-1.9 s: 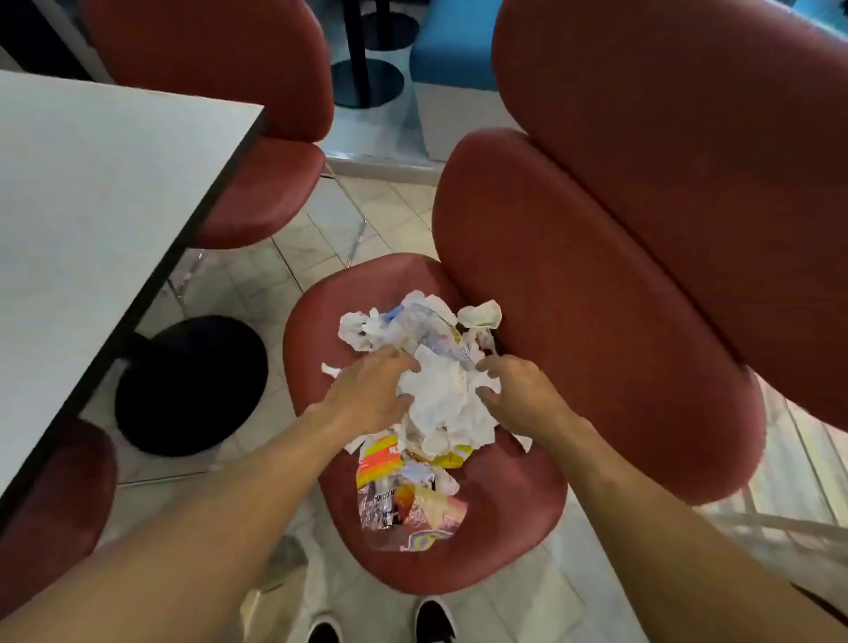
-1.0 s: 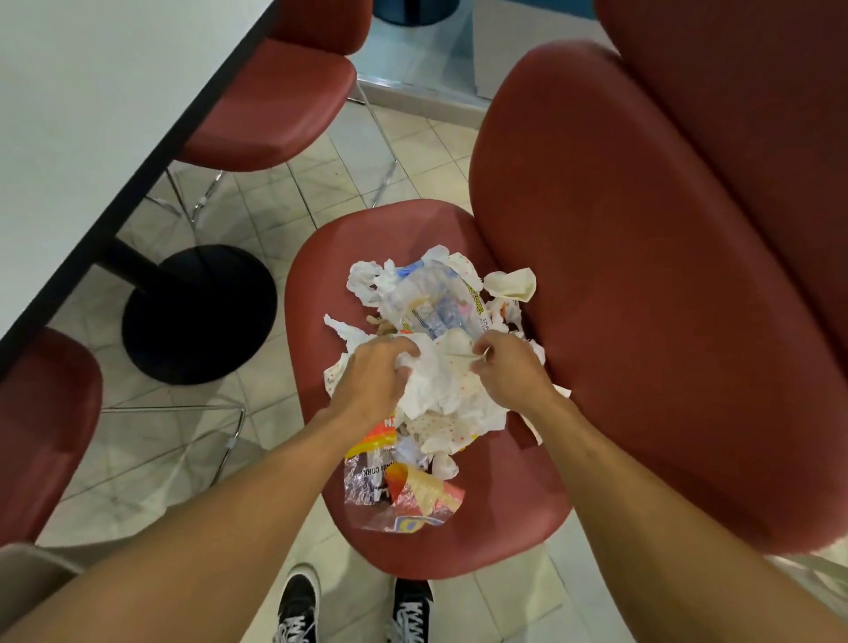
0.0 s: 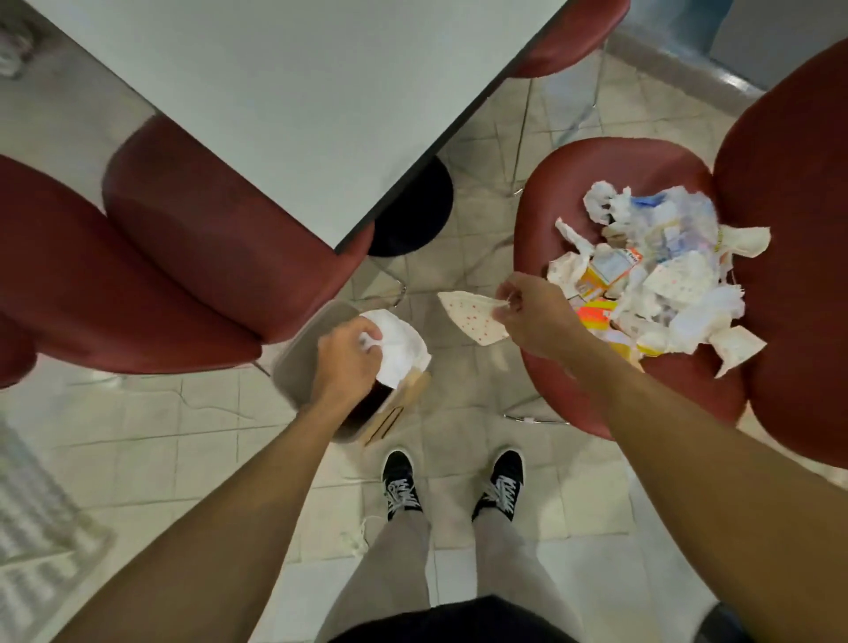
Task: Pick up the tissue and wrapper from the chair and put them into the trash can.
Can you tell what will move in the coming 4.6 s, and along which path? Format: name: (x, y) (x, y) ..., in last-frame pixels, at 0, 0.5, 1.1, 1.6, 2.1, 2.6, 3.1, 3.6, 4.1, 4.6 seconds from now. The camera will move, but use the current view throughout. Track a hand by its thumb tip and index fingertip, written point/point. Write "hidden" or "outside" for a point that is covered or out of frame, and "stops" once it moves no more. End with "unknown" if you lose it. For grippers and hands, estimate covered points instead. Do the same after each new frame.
large white tissue: (395, 346) (296, 372) hidden hidden hidden hidden hidden hidden hidden hidden
red-dotted paper wrapper: (473, 316) (341, 362) hidden hidden hidden hidden hidden hidden hidden hidden
red, yellow and clear snack wrapper: (599, 320) (599, 320) (599, 320) (599, 320) (615, 360) (602, 362) (397, 337) (302, 347) (333, 356) (356, 364)
red-dotted paper wrapper: (681, 278) (681, 278) (681, 278) (681, 278) (673, 276) (681, 270) (497, 282) (377, 311) (348, 363) hidden
left hand: (371, 348)/(381, 340) (290, 393)/(300, 369) (397, 361)/(404, 348) (596, 370)/(570, 324) (605, 366)/(580, 313) (566, 349)/(585, 354) (355, 337)/(366, 328) (217, 348)/(225, 343) (331, 402)/(330, 383) (419, 373)/(424, 355)
right hand: (502, 310)/(497, 301) (361, 350)/(360, 338) (506, 360)/(505, 348) (686, 307)/(700, 283) (680, 280)/(691, 248) (671, 279)/(692, 245) (498, 292)/(513, 246) (373, 325)/(382, 277) (367, 361)/(377, 315) (500, 346)/(512, 309)

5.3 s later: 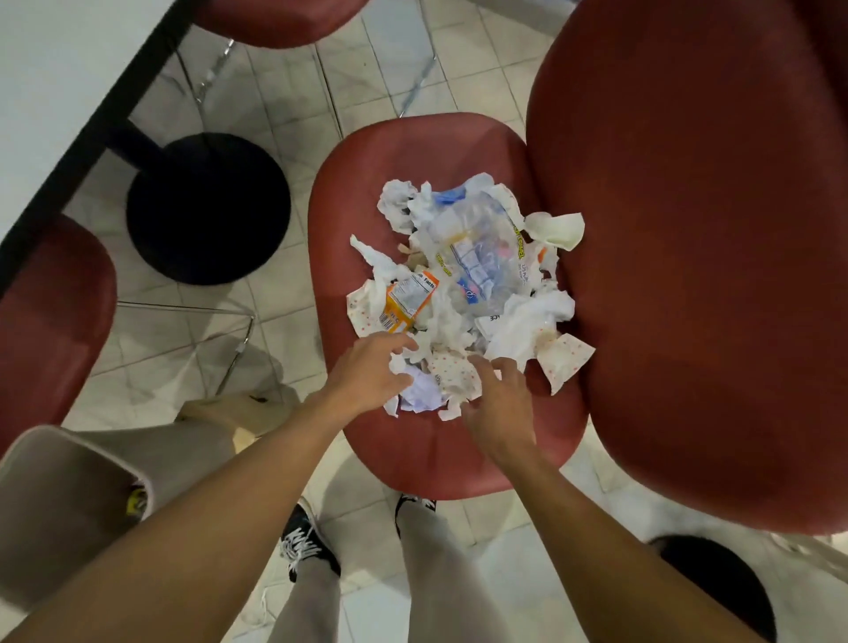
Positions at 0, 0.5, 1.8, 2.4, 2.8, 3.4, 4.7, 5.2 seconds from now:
yellow snack wrapper: hidden (473, 367) (281, 388) (60, 517) (137, 477) stops
red-dotted paper wrapper: (454, 374) (526, 344) (281, 382) (6, 533) (17, 554) hidden hidden hidden
crumpled lavender paper: (420, 390) (420, 390) (420, 390) (420, 390) (420, 390) (420, 390) (420, 390) (438, 387)
left hand: (405, 380)/(417, 350) (451, 395)/(451, 375) (222, 425)/(228, 416) outside outside (286, 468)/(288, 438) (431, 406)/(433, 394) (426, 385)/(422, 395)
right hand: (468, 402)/(473, 355) (536, 351)/(544, 334) (294, 411)/(298, 396) outside/(24, 520) (52, 557)/(86, 515) (418, 465)/(431, 443) (461, 407)/(460, 387) (487, 406)/(484, 391)

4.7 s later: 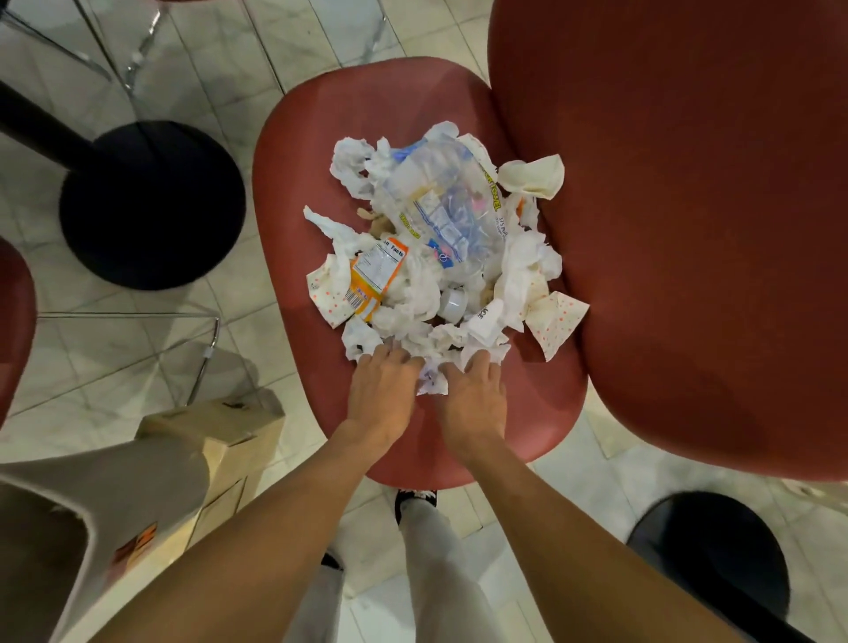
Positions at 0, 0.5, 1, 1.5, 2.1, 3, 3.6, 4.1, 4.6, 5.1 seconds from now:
crumpled lavender paper: (429, 378) (416, 365) (159, 441) outside hidden hidden hidden hidden hidden hidden
small crumpled white tissue: hidden (459, 374) (244, 403) outside hidden hidden hidden hidden hidden hidden
crumpled white tissue: hidden hidden (474, 369) (474, 369) (474, 369) (474, 369) (482, 373) (400, 397) (75, 536) outside
red-dotted paper wrapper: (555, 321) (555, 321) (555, 321) (555, 321) (555, 321) (555, 321) (543, 325) (483, 373) (164, 484) outside
left hand: (413, 389)/(414, 376) (401, 364)/(398, 377) (106, 459)/(134, 453) outside outside (471, 406)/(474, 377) (471, 388)/(485, 371) (401, 425)/(406, 401) (57, 593)/(62, 569) outside
right hand: (447, 386)/(444, 365) (474, 380)/(469, 364) (235, 457)/(226, 443) outside (33, 588)/(49, 546) (537, 370)/(543, 337) (552, 358)/(545, 304) (498, 400)/(489, 356) (160, 523)/(141, 467) outside

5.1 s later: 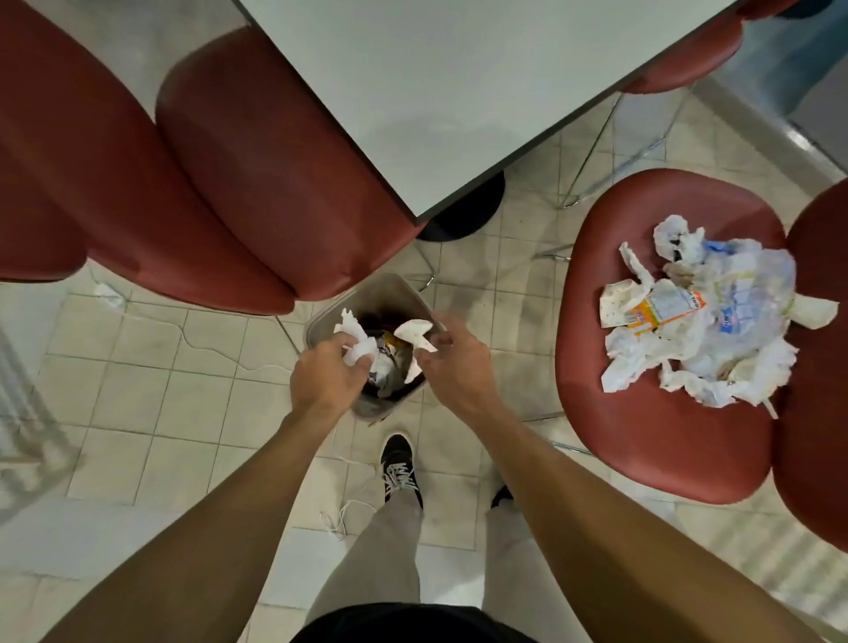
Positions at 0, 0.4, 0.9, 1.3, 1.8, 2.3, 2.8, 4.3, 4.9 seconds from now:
crumpled white tissue: (355, 338) (432, 356) (432, 356) (432, 356) (432, 356) (432, 356) hidden hidden hidden
crumpled white tissue: (623, 362) (623, 362) (623, 362) (623, 362) (625, 354) (617, 345) (450, 334) hidden hidden
twisted white tissue: (677, 379) (677, 379) (677, 379) (677, 379) (675, 373) (705, 360) (523, 331) hidden hidden
left hand: (371, 352)/(356, 341) (427, 353)/(417, 342) (619, 365)/(611, 348) (645, 369)/(641, 332) (625, 357)/(628, 350) (617, 349)/(626, 350) (451, 338)/(458, 340) (615, 353)/(614, 322) (703, 364)/(683, 334)
right hand: (420, 348)/(428, 316) (517, 357)/(522, 326) (704, 397)/(704, 375) (673, 386)/(686, 361) (683, 389)/(676, 392) (701, 381)/(690, 379) (520, 348)/(515, 353) (687, 356)/(699, 329) (722, 398)/(737, 371)

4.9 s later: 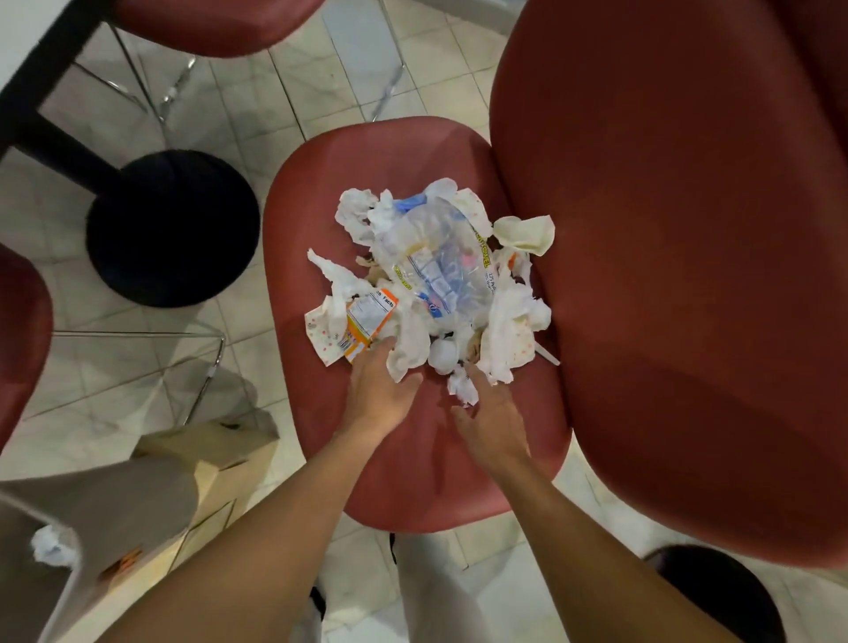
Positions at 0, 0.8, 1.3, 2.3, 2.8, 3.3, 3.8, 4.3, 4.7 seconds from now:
long white tissue: (409, 341) (383, 388) (212, 440) (41, 552) (10, 556) stops
crumpled printed white paper: (462, 386) (454, 412) (193, 487) outside hidden hidden hidden hidden hidden
small white plastic cup: (444, 354) (444, 354) (444, 354) (444, 354) (444, 354) (444, 354) (444, 354) (451, 357) (407, 382)
wide crumpled white tissue: (507, 329) (507, 329) (507, 329) (507, 329) (507, 329) (507, 329) (507, 329) (496, 329) (474, 345)
left hand: (420, 375)/(396, 342) (375, 412)/(364, 432) (107, 518)/(92, 561) outside outside (310, 441)/(303, 415) (461, 379)/(449, 340) (460, 370)/(451, 344) (417, 393)/(411, 367)
right hand: (457, 404)/(466, 359) (461, 425)/(455, 403) (213, 501)/(196, 473) outside (44, 560)/(59, 478) (389, 432)/(404, 374) (487, 363)/(530, 333) (495, 364)/(519, 311) (482, 354)/(487, 315)

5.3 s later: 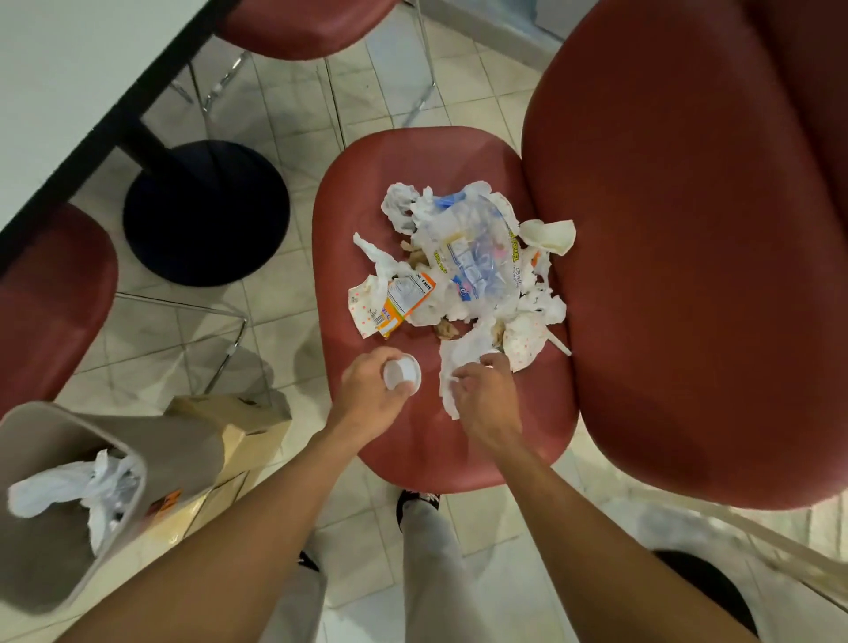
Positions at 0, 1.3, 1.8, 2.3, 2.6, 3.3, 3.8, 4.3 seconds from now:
small white plastic cup: (401, 374) outside hidden hidden hidden hidden hidden hidden
wide crumpled white tissue: (465, 361) (30, 489) hidden hidden hidden hidden hidden hidden
small white tissue scrap: (490, 360) (490, 360) (490, 360) (490, 360) (490, 360) (458, 371) (284, 439) outside
red-dotted paper wrapper: (525, 339) (525, 339) (525, 339) (525, 339) (517, 342) (516, 351) (362, 404) (105, 500)
left hand: (409, 385)/(405, 359) outside (145, 455)/(131, 419) (442, 386)/(436, 357) (489, 374)/(483, 350) (450, 382)/(447, 381) (278, 456)/(277, 448) outside
right hand: (455, 381)/(453, 373) (9, 517)/(20, 478) (208, 444)/(220, 415) (491, 380)/(493, 353) (508, 349)/(533, 307) (515, 367)/(513, 349) (334, 446)/(345, 425) (44, 570)/(51, 531)

